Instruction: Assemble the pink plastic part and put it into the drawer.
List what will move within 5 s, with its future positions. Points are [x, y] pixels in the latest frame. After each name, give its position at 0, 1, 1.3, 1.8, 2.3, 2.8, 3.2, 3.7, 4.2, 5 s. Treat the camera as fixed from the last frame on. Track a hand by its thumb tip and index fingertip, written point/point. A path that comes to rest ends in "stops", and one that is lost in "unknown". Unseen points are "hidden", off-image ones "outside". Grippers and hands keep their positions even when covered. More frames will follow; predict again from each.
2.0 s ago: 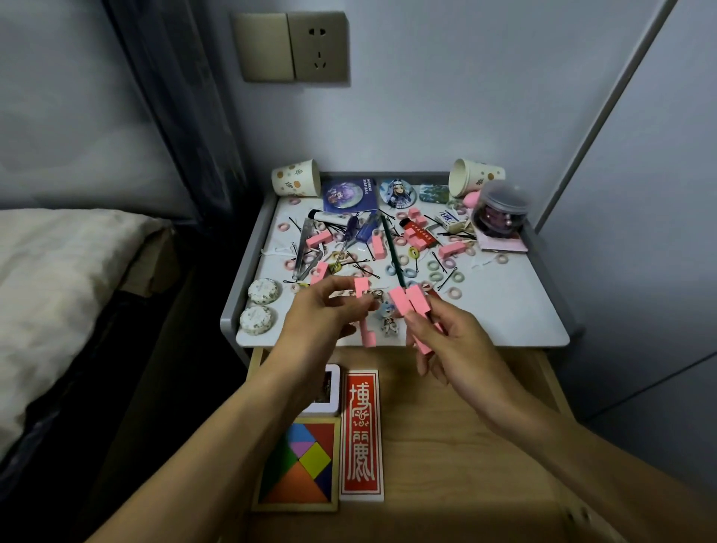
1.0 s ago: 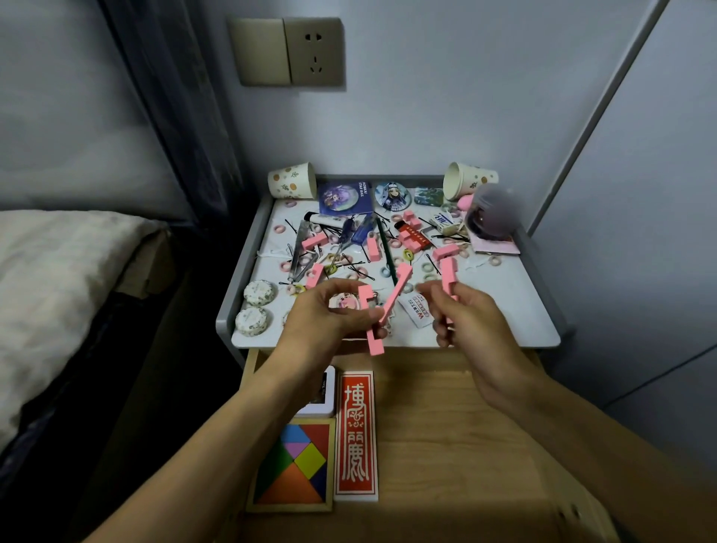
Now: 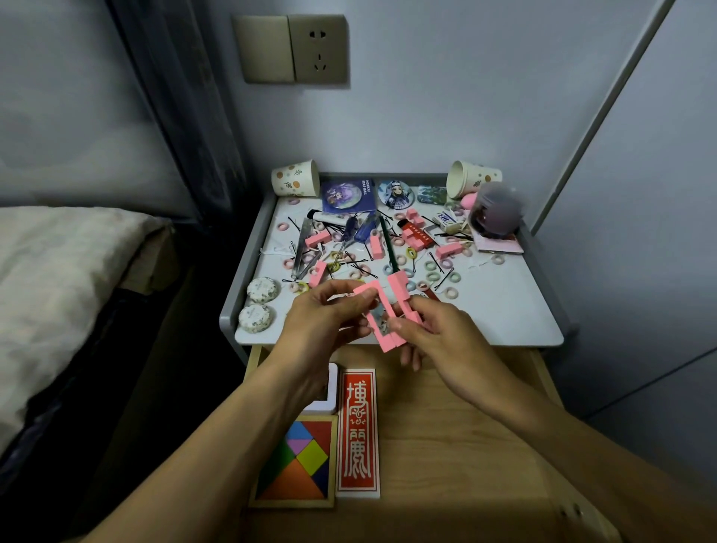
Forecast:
long pink notched plastic piece: [374, 325] [381, 326] [390, 325] [388, 332] [386, 334] [386, 341] [386, 343] [382, 346] [377, 350] [349, 359]
long pink notched plastic piece: [387, 305] [391, 304] [400, 305] [395, 311] [395, 314] [393, 321] [392, 322] [387, 325] [384, 328] [357, 337]
long pink notched plastic piece: [406, 300] [409, 306] [415, 303] [412, 310] [442, 278] [397, 303] [397, 309] [393, 311] [388, 313] [362, 324]
left hand: [372, 294]/[369, 293] [368, 296]/[368, 289] [369, 292]/[370, 285] [370, 309]/[376, 302] [374, 309]/[373, 304] [376, 311]/[377, 300] [375, 316]/[373, 307] [367, 316]/[370, 307] [361, 315]/[367, 305] [338, 322]/[345, 318]
right hand: [391, 318]/[380, 316] [398, 324]/[384, 302] [408, 316]/[393, 298] [408, 320]/[390, 298] [429, 293]/[430, 297] [408, 313]/[399, 292] [401, 319]/[396, 287] [392, 332]/[389, 288] [388, 338]/[384, 292] [356, 372]/[362, 297]

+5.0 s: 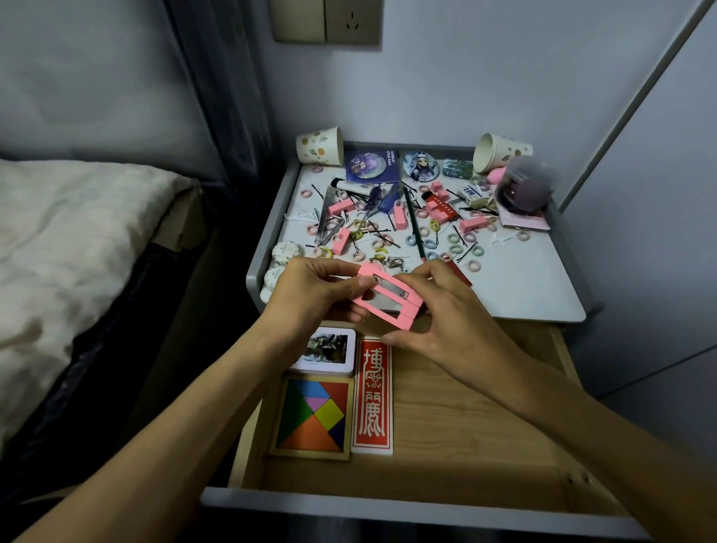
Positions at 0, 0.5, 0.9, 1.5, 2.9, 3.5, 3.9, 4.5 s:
long pink notched plastic piece: [380, 312] [360, 337] [316, 473] [295, 484] [283, 489] [290, 491] stops
long pink notched plastic piece: [388, 293] [370, 318] [315, 453] [294, 466] [284, 473] [292, 470] stops
long pink notched plastic piece: [393, 281] [374, 304] [315, 440] [291, 454] [285, 459] [294, 456] stops
short pink notched plastic piece: [341, 240] [341, 240] [341, 240] [341, 240] [341, 240] [346, 235] [331, 231] [307, 224]
short pink notched plastic piece: [399, 216] [399, 216] [399, 216] [399, 216] [399, 216] [399, 217] [393, 213] [337, 210]
left hand: [365, 283]/[372, 280] [354, 295]/[352, 307] [276, 326]/[266, 327] [277, 332]/[276, 330] [295, 344]/[276, 329] [352, 238]/[338, 230] [349, 224]/[340, 205] [295, 219]/[298, 218]
right hand: [381, 331]/[388, 261] [369, 351]/[376, 300] [335, 465]/[322, 432] [324, 448]/[293, 432] [325, 447]/[291, 429] [394, 225]/[398, 217] [409, 215]/[402, 203] [346, 199]/[341, 193]

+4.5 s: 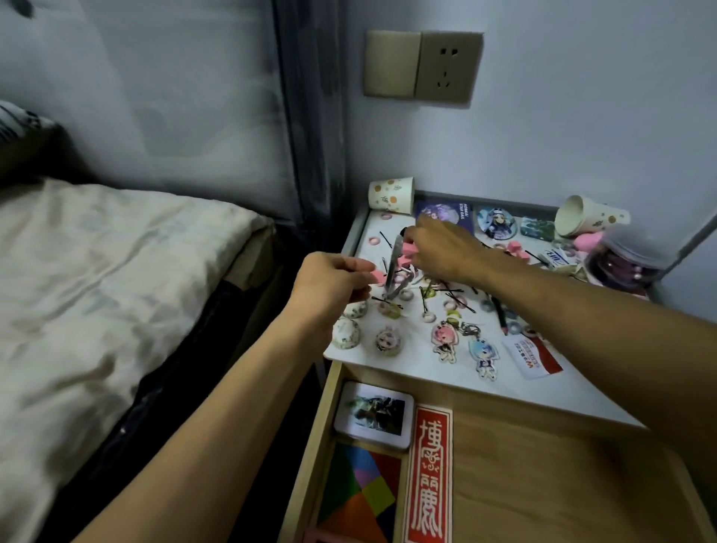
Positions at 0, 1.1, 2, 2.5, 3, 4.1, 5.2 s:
short pink notched plastic piece: [378, 277] [506, 376] [493, 414] [497, 393] [503, 391] [497, 401] outside
short pink notched plastic piece: [404, 261] [514, 351] [499, 389] [502, 368] [507, 368] [500, 377] outside
short pink notched plastic piece: [409, 250] [536, 353] [517, 382] [531, 369] [534, 363] [504, 360] outside
left hand: [372, 275]/[375, 275] [502, 358]/[499, 348] [481, 385]/[491, 379] [481, 373]/[480, 364] [482, 368]/[487, 350] [474, 377]/[470, 360] [334, 405]/[327, 380]
right hand: [418, 253]/[412, 245] [519, 357]/[502, 352] [498, 388]/[501, 368] [509, 382]/[513, 342] [515, 380]/[514, 338] [484, 409]/[501, 352] outside/[384, 534]

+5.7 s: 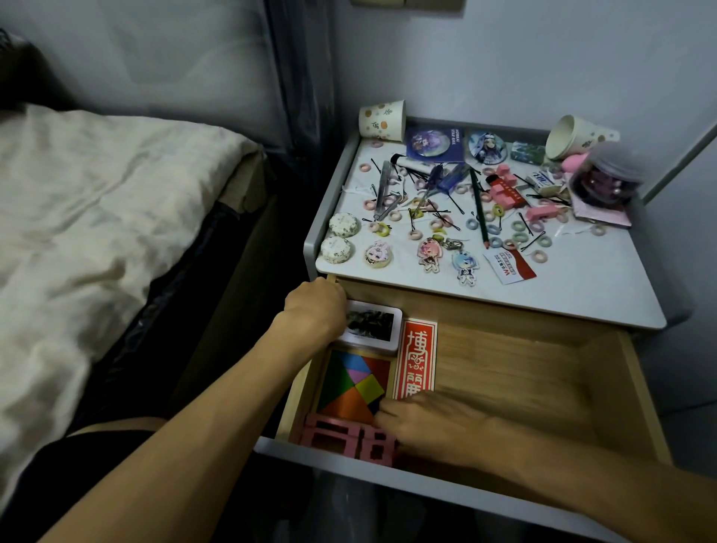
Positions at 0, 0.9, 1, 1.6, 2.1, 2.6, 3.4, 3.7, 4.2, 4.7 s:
short pink notched plastic piece: [543, 212] [543, 212] [543, 212] [542, 213] [544, 169] [539, 189] [525, 246] [511, 260] [509, 257] [527, 251]
short pink notched plastic piece: [503, 198] [503, 198] [503, 198] [503, 198] hidden hidden [460, 258] [474, 281] [470, 275] [486, 270]
short pink notched plastic piece: [505, 175] [505, 175] [505, 175] [505, 175] [505, 175] [505, 168] [489, 240] [475, 258] [474, 256] [492, 250]
left hand: [334, 317]/[326, 298] [332, 307]/[328, 292] [335, 292]/[332, 280] [489, 188]/[489, 173] [511, 196]/[501, 183] [498, 186]/[484, 168] [494, 271]/[488, 267] [479, 260]/[481, 270] [475, 265]/[482, 262] [469, 262]/[479, 257]
right hand: [390, 430]/[375, 414] [389, 433]/[355, 403] [406, 413]/[374, 384] [541, 219]/[534, 206] [537, 170]/[535, 165] [507, 171]/[514, 168] [500, 261]/[508, 234] [487, 273]/[493, 246] [494, 263]/[490, 248] [497, 264]/[510, 241]

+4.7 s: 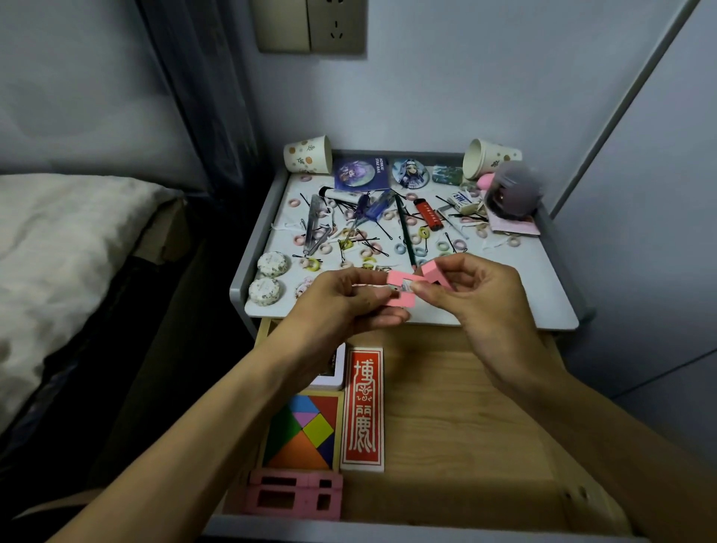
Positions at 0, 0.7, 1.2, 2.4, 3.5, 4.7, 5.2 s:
short pink notched plastic piece: [436, 275] [428, 284] [417, 292] [374, 295] [275, 467] [264, 474] [265, 476]
short pink notched plastic piece: [400, 299] [401, 307] [395, 318] [366, 328] [272, 501] [256, 505] [257, 509]
short pink notched plastic piece: [404, 279] [401, 285] [391, 295] [372, 309] [275, 480] [260, 486] [261, 489]
left hand: [384, 292]/[394, 286] [386, 293]/[390, 279] [386, 302]/[389, 290] [361, 313]/[363, 307] [258, 348]/[258, 337] [270, 361]/[263, 337] [259, 318]/[249, 309]
right hand: [410, 292]/[421, 267] [405, 297]/[420, 272] [400, 301]/[401, 279] [371, 340]/[369, 279] [276, 487]/[270, 465] [276, 479]/[263, 464] [320, 394]/[306, 369]

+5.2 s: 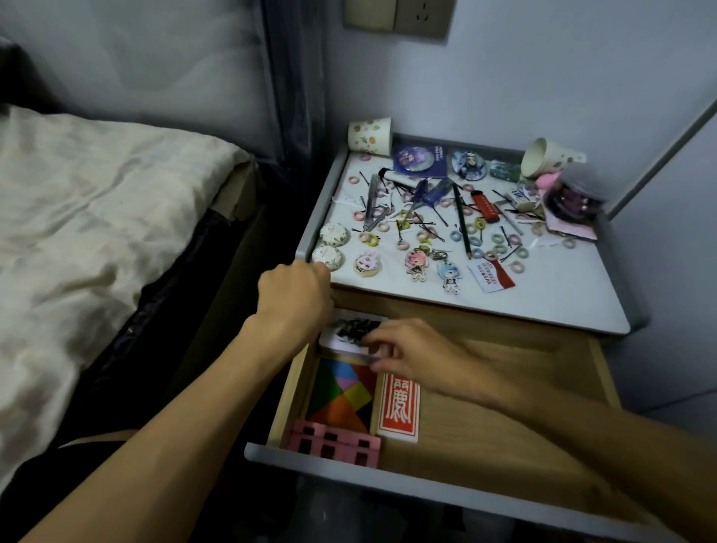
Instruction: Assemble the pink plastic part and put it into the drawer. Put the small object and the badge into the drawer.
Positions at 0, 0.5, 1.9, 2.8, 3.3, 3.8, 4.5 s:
round pink cartoon badge: [367, 264] [367, 264] [390, 253] [311, 430] [309, 440] stops
small round white patterned object: [327, 257] hidden hidden [337, 280] [335, 293] [369, 347] [353, 444]
left hand: [323, 282]/[314, 273] [343, 257]/[349, 235] [341, 228]/[348, 210] [338, 287]/[344, 269] [338, 297]/[343, 274] [364, 345]/[355, 304] [326, 323]/[313, 318]
right hand: [375, 359]/[361, 335] [377, 278]/[365, 249] [380, 262]/[383, 244] [303, 426]/[303, 412] [354, 344]/[347, 348] [366, 360]/[365, 346] [348, 435]/[332, 412]

